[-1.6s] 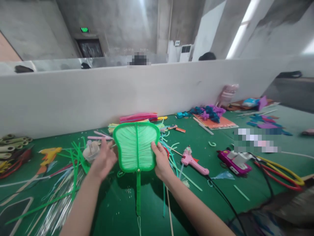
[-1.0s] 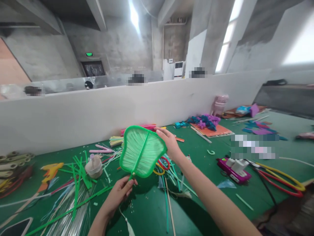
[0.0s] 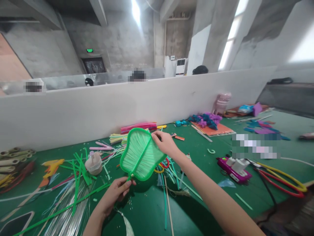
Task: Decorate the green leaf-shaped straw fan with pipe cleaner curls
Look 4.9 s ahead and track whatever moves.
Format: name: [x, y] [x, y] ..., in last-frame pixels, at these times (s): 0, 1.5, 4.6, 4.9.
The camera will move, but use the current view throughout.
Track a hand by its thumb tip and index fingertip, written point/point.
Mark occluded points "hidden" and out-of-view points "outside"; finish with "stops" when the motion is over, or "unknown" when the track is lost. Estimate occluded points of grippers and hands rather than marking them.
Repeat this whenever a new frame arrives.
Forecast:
green leaf-shaped fan: [142, 155] [134, 149] [131, 207] [131, 207]
left hand: [133, 179]/[136, 183] [125, 172]/[126, 176] [123, 229]/outside [125, 176]/[126, 176]
right hand: [149, 135]/[151, 138] [154, 136]/[156, 130] [137, 169]/[137, 168] [135, 169]/[132, 169]

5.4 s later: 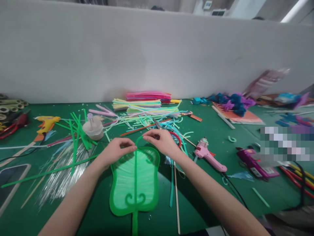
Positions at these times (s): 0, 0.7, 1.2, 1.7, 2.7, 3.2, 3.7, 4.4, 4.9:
left hand: [138, 148]/[136, 150] [140, 148]/[137, 152] [143, 161]/[141, 163] [142, 157]/[139, 160] [147, 163]/[142, 165] [142, 155]/[140, 157] [140, 154]/[138, 156] [142, 149]/[140, 153] [142, 159]/[141, 161]
right hand: [144, 137]/[142, 138] [148, 147]/[147, 148] [148, 148]/[147, 150] [148, 147]/[146, 149] [149, 149]/[149, 152] [151, 147]/[152, 151] [148, 149]/[147, 150] [145, 151]/[145, 153] [146, 156]/[145, 156]

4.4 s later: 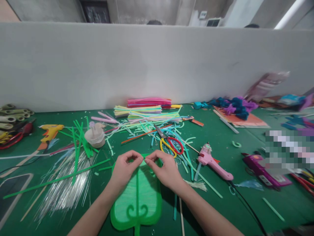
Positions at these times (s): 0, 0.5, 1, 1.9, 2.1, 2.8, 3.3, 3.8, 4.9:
green leaf-shaped fan: [137, 193] [137, 193] [137, 193] [137, 193] [137, 193] [137, 193] [137, 193] [137, 193] [137, 204]
left hand: [143, 157]/[142, 161] [143, 167]/[143, 170] [144, 162]/[142, 165] [145, 166]/[143, 169] [144, 161]/[142, 164] [143, 162]/[141, 165] [142, 157]/[140, 159] [130, 148]/[130, 150] [136, 158]/[137, 161]
right hand: [146, 159]/[146, 162] [148, 164]/[146, 164] [146, 163]/[147, 164] [146, 164]/[146, 162] [147, 161]/[147, 162] [146, 161]/[144, 162] [144, 159]/[143, 160] [145, 155]/[144, 155] [140, 159]/[137, 160]

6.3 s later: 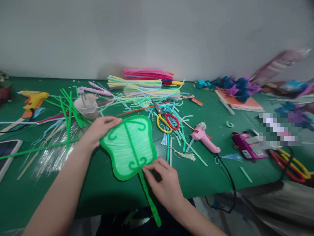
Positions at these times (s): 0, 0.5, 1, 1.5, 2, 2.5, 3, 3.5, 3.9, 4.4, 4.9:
green leaf-shaped fan: [130, 146] [131, 147] [131, 147] [131, 147] [128, 137] [135, 106] [132, 104] [126, 104] [121, 104] [98, 102] [102, 105]
green pipe cleaner curl: hidden hidden hidden [171, 153] [163, 156] stops
left hand: [123, 119]/[122, 122] [116, 112]/[122, 121] [115, 111]/[122, 120] [117, 112]/[122, 121] [113, 110]/[114, 115] [101, 106]/[121, 104] [122, 112]/[124, 105] [108, 109]/[116, 102] [99, 109]/[107, 102] [74, 108]/[85, 103] [77, 108]/[89, 103]
right hand: [147, 168]/[143, 170] [147, 170]/[144, 172] [146, 170]/[144, 174] [172, 152]/[172, 152] [140, 163]/[142, 157] [144, 133]/[144, 135] [140, 133]/[139, 131] [144, 140]/[144, 134] [145, 145]/[144, 141] [143, 137]/[140, 135] [152, 128]/[149, 128]

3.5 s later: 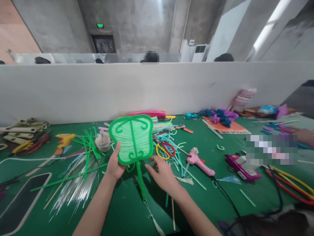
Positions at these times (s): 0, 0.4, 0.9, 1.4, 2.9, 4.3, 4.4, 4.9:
green leaf-shaped fan: [132, 139] [129, 139] [114, 138] [116, 140] [139, 150] [114, 142] [114, 142] [120, 154]
left hand: [121, 143]/[126, 137] [115, 143]/[119, 138] [99, 143]/[105, 139] [101, 143]/[108, 139] [127, 150]/[134, 146] [98, 148]/[106, 142] [97, 147]/[105, 142] [108, 157]/[113, 151]
right hand: [146, 165]/[146, 160] [148, 171]/[147, 168] [146, 164]/[144, 163] [152, 155]/[150, 156] [148, 164]/[145, 166] [154, 157]/[153, 154] [151, 154]/[150, 150] [155, 146]/[153, 145]

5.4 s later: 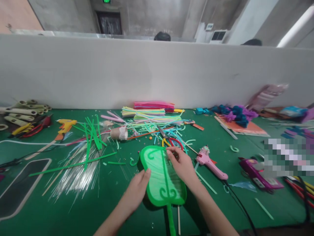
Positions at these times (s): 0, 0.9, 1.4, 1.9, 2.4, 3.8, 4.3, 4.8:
small clear plastic cup with purple charm: [119, 134] [125, 143] [135, 155] [141, 160] [141, 162] [88, 139] [109, 139] [109, 137]
thin orange stick: [142, 136] [142, 136] [142, 136] [142, 136] [142, 136] [142, 136] [142, 131] [146, 117]
left hand: [149, 168]/[154, 176] [129, 152]/[116, 136] [136, 165]/[127, 146] [140, 171]/[135, 150] [138, 172]/[131, 149] [99, 138]/[75, 135] [116, 142]/[99, 132] [117, 141]/[99, 132]
right hand: [169, 151]/[167, 150] [148, 147]/[147, 142] [151, 158]/[141, 156] [158, 168]/[145, 157] [148, 173]/[141, 163] [157, 159]/[159, 160] [149, 130]/[149, 129] [154, 124]/[155, 120]

